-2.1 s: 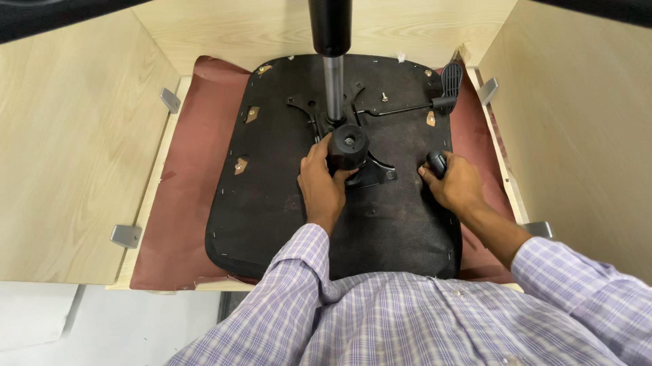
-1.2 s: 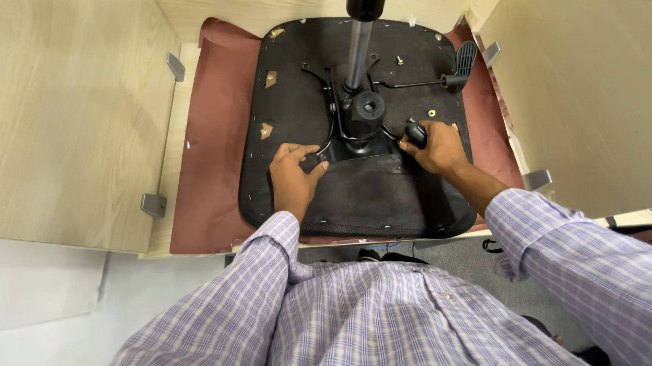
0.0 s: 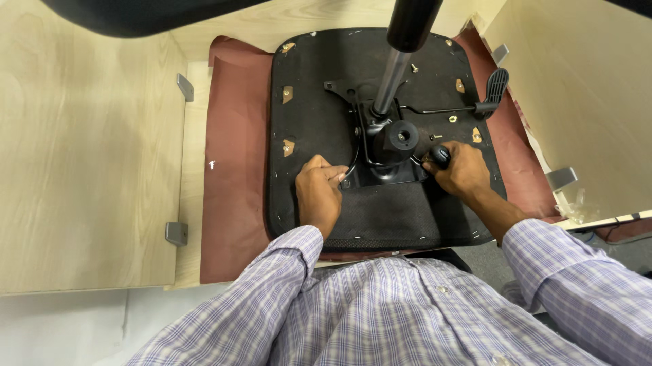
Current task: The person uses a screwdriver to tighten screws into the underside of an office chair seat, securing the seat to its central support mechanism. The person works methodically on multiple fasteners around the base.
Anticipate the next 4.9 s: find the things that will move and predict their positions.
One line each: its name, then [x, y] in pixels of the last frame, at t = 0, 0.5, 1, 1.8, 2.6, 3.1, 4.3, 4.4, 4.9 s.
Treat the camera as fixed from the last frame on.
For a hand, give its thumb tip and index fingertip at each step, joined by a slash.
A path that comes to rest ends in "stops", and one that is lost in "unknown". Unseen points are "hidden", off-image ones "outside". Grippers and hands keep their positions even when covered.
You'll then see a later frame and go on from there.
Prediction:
black-handled screwdriver: [438, 157] [445, 158] [447, 159] [447, 162] [449, 165] [452, 161] stops
right hand: [425, 167]/[431, 159] [432, 171]/[436, 163] [434, 173]/[437, 166] [433, 173]/[433, 165] [433, 174]/[435, 168] stops

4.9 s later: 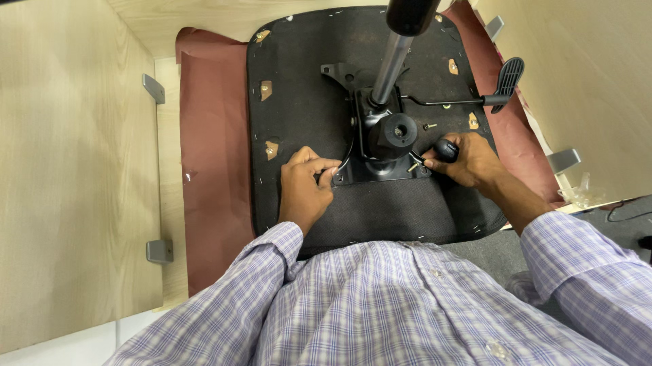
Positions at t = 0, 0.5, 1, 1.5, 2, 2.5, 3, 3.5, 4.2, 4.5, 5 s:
black-handled screwdriver: [445, 150] [444, 152] [401, 174] [372, 186] [424, 137] [403, 132] [404, 132] [397, 136] [395, 130] [396, 133] [388, 123]
small brass screw: [413, 168] [413, 168] [385, 178] [351, 191] [333, 172] [337, 171] [342, 170] [346, 169] [345, 173] stops
left hand: [334, 169]/[340, 163] [335, 169]/[339, 163] [339, 167]/[336, 166] [348, 190]/[348, 187] [337, 178]/[335, 166] [341, 176]/[345, 171] [339, 179]/[341, 170] [339, 182]/[349, 170] [341, 184]/[349, 171] [351, 183]/[349, 171] [349, 182]/[344, 168]
right hand: [428, 166]/[431, 161] [424, 168]/[429, 160] [390, 181]/[393, 168] [350, 195]/[358, 187] [400, 111]/[413, 124] [411, 70]/[411, 96] [416, 68]/[411, 90] [402, 75]/[397, 100] [372, 98]/[382, 118] [379, 100]/[384, 120] [395, 75]/[410, 84]

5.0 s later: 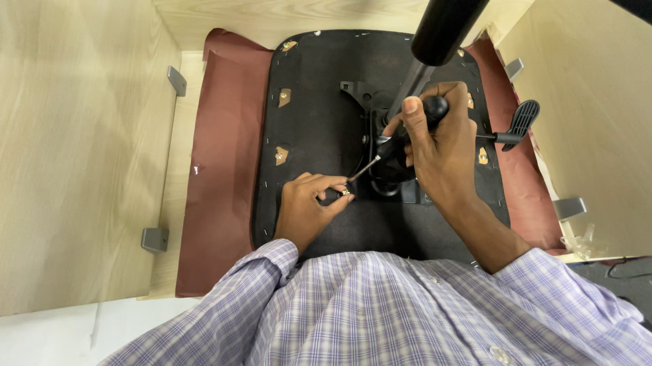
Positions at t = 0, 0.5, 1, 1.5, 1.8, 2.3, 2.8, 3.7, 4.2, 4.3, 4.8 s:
black-handled screwdriver: [395, 143] [382, 150] [377, 151] [375, 153] [372, 155] [377, 152] [374, 151] [369, 145] [373, 147] [374, 152] [366, 156]
right hand: [408, 98]/[423, 108] [381, 122]/[398, 116] [374, 132]/[388, 120] [378, 130]/[392, 117] [374, 132]/[386, 120] [373, 134]/[385, 122] [373, 129]/[389, 109] [375, 150]/[369, 120] [358, 145]/[379, 116] [363, 150]/[364, 118] [355, 163]/[389, 140]

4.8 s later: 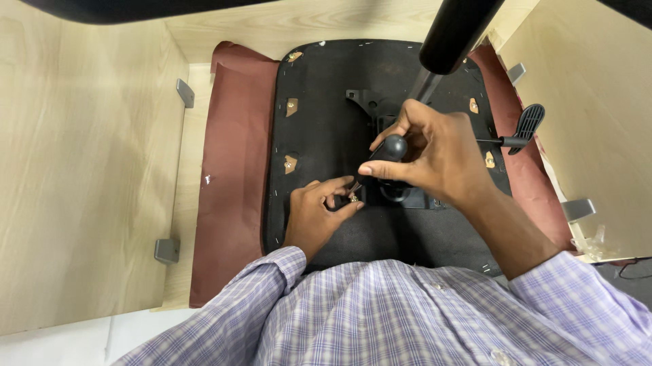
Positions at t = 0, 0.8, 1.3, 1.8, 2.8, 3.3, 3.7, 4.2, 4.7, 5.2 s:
black-handled screwdriver: [377, 163] [390, 159] [386, 160] [382, 156] [381, 155] [384, 151] [383, 154] [388, 151] [388, 156] [387, 160]
left hand: [360, 205]/[353, 178] [359, 205]/[353, 181] [359, 205]/[356, 186] [360, 206]/[355, 190] [359, 206]/[355, 170] [356, 206]/[351, 170] [359, 206]/[348, 169] [362, 211]/[347, 167] stops
right hand: [366, 169]/[400, 147] [385, 153]/[413, 136] [378, 163]/[404, 140] [379, 161]/[380, 128] [391, 157]/[377, 123] [379, 150]/[380, 132] [374, 162]/[379, 129] [387, 158]/[381, 131] [392, 158]/[378, 134] [371, 146]/[376, 126]

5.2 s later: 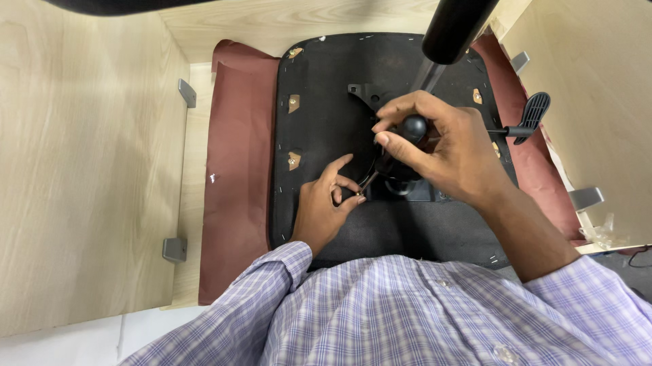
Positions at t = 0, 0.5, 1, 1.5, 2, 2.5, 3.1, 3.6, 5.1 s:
right hand: [377, 139]/[381, 119] [383, 155]/[394, 129] [401, 147]/[394, 117] [396, 146]/[383, 120] [387, 143]/[387, 130] [378, 156]/[402, 136] [384, 163]/[419, 146] [390, 156]/[393, 132] [393, 141]/[403, 122]

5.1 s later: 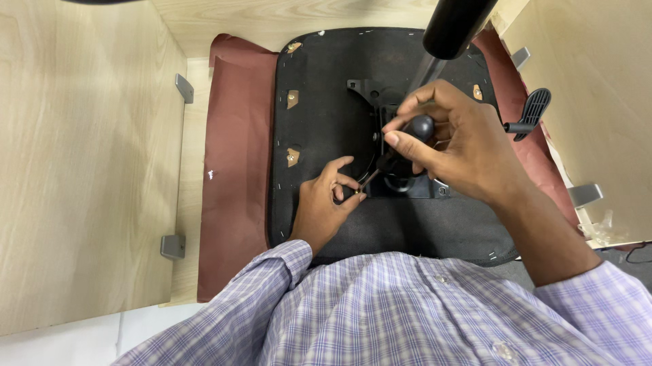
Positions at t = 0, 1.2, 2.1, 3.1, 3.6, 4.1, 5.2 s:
black-handled screwdriver: [398, 150] [396, 145] [392, 154] [384, 147] [388, 147] [391, 149] [385, 156]
left hand: [362, 196]/[351, 158] [359, 194]/[351, 163] [353, 192]/[347, 157] [363, 189]/[362, 181] stops
right hand: [393, 137]/[403, 119] [391, 151]/[386, 124] [388, 151]/[416, 134] [391, 147]/[371, 136] [381, 145]/[383, 123] [373, 142]/[407, 130] [383, 170]/[395, 153]

